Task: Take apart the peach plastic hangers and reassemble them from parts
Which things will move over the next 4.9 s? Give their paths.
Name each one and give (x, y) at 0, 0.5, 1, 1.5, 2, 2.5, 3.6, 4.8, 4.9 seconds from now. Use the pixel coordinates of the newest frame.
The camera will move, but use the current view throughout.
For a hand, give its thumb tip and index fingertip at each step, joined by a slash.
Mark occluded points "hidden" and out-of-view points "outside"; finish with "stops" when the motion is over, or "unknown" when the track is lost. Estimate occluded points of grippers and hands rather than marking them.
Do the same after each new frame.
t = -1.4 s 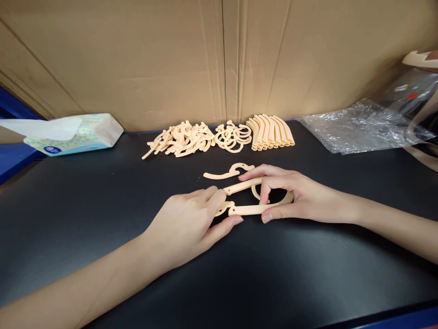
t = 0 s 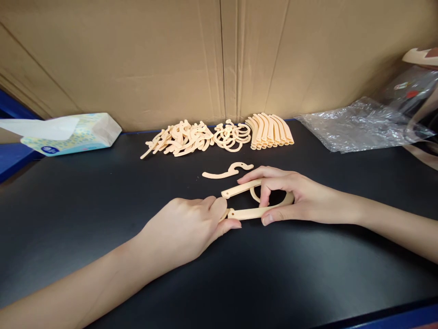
peach plastic hanger body with hook: (265, 200) (265, 200) (265, 202) (266, 202) (266, 200) (266, 202) (269, 209) (272, 195) (272, 195)
peach curved hanger extension with notch: (223, 216) (225, 217) (226, 218) (226, 218) (222, 221) (223, 227) (223, 242) (243, 206) (243, 206)
left hand: (242, 225)/(214, 223) (240, 225)/(213, 224) (240, 226)/(212, 226) (239, 226)/(212, 228) (237, 218)/(216, 221) (237, 226)/(215, 229) (231, 241)/(222, 246) (219, 222)/(237, 229) (220, 221)/(239, 225)
right hand: (265, 226)/(268, 218) (266, 228)/(268, 219) (264, 227)/(269, 218) (263, 228)/(269, 219) (264, 225)/(270, 217) (265, 229)/(269, 220) (261, 190)/(259, 191) (271, 165)/(267, 158) (271, 165)/(267, 158)

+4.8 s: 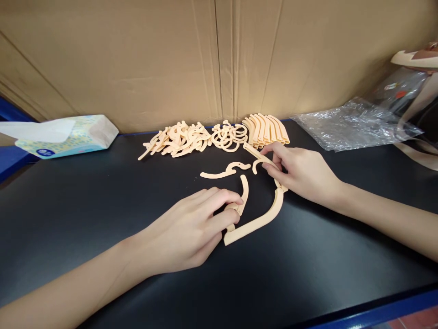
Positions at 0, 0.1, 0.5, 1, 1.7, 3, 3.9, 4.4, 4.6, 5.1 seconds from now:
peach plastic hanger body with hook: (268, 194) (268, 194) (268, 195) (266, 195) (266, 194) (265, 194) (258, 200) (258, 203) stops
peach curved hanger extension with notch: (240, 205) (240, 205) (239, 208) (242, 210) (241, 211) (237, 208) (231, 214) stops
peach curved hanger extension with notch: (226, 171) (226, 171) (226, 171) (226, 171) (226, 171) (226, 179) (213, 187) (236, 202) (238, 202) (242, 198)
left hand: (217, 220)/(235, 227) (218, 219)/(237, 223) (239, 238)/(238, 210) (229, 226)/(242, 218) (226, 222)/(244, 221) (221, 195)/(232, 185) (201, 186)/(226, 185) (209, 202)/(242, 205) (207, 203)/(241, 205) (209, 204)/(245, 200)
right hand: (267, 164)/(264, 157) (267, 165)/(263, 158) (265, 167)/(260, 161) (263, 170)/(260, 166) (264, 171)/(260, 166) (264, 172)/(259, 167) (256, 180)/(249, 171) (257, 199)/(250, 192) (259, 196)/(248, 192) (259, 187)/(242, 180)

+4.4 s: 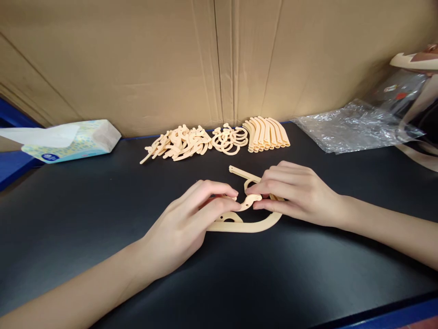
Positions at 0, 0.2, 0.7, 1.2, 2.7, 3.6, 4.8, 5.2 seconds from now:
peach plastic hanger body with hook: (259, 207) (259, 207) (259, 207) (258, 208) (228, 198) (231, 194) stops
peach curved hanger extension with notch: (232, 218) (232, 218) (232, 218) hidden (233, 183) (241, 187) (242, 187) (237, 184)
peach curved hanger extension with notch: (237, 206) (238, 206) (243, 202) (270, 184) (268, 196) (276, 196) (287, 187) (271, 180)
left hand: (210, 206)/(242, 209) (208, 207)/(241, 209) (210, 208)/(246, 204) (233, 231)/(244, 227) (231, 208)/(230, 194) (215, 205)/(236, 190) (229, 212)/(242, 196) (230, 215)/(245, 197)
right hand: (258, 203)/(250, 196) (260, 200)/(248, 196) (259, 191)/(242, 184) (271, 152)/(268, 164) (263, 165)/(257, 178) (260, 164)/(249, 173) (262, 163)/(250, 179) (259, 185)/(252, 195)

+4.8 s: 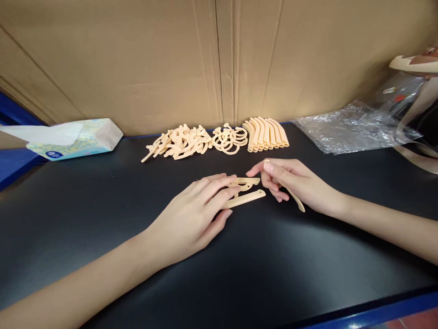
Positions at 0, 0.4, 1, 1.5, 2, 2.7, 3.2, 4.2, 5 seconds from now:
peach plastic hanger body with hook: (231, 194) (231, 191) (224, 189) (221, 193) (220, 198) (218, 197) (221, 198) stops
peach curved hanger extension with notch: (241, 186) (236, 182) (226, 175) (223, 175) (221, 177) (219, 180) (221, 181) stops
peach curved hanger extension with notch: (285, 186) (269, 179) (273, 181) (274, 186) (273, 184) (261, 180) (265, 188) (260, 192) (263, 197)
left hand: (227, 210)/(240, 194) (229, 212)/(244, 195) (224, 208)/(236, 190) (227, 209)/(230, 194) (226, 213)/(224, 217) (222, 209)/(220, 220) (226, 210)/(225, 214) (230, 213)/(227, 211) (232, 214)/(233, 211)
right hand: (260, 162)/(248, 178) (257, 183)/(250, 193) (254, 182)/(252, 191) (255, 191)/(247, 194) (255, 192)/(238, 178) (260, 182)/(256, 191) (256, 180)/(248, 184) (256, 193)/(255, 200) (253, 202)/(265, 209)

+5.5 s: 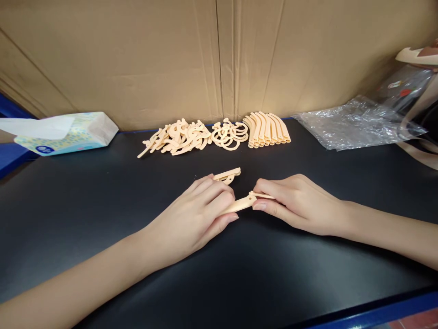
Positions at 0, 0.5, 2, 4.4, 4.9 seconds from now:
peach plastic hanger body with hook: (221, 197) (221, 199) (221, 200) (213, 198) (212, 198)
peach curved hanger extension with notch: (265, 196) (265, 199) (267, 209) (270, 203) (270, 204)

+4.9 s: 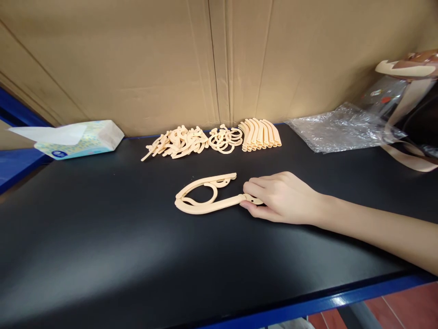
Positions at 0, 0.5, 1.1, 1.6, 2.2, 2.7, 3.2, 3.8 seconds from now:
peach curved hanger extension with notch: (218, 183) (218, 183) (214, 169) (212, 166) (201, 162) (199, 163) (204, 163) (208, 169)
peach curved hanger extension with notch: (257, 201) (253, 195) (256, 185) (245, 175) (239, 187) (234, 205) (228, 207) (230, 203)
right hand: (243, 199)/(255, 201) (243, 203)/(250, 196) (250, 187)/(250, 188) (256, 183)/(247, 188) (243, 209)/(248, 202) (244, 220)/(243, 217) (248, 214)/(236, 220) (250, 202)/(235, 207)

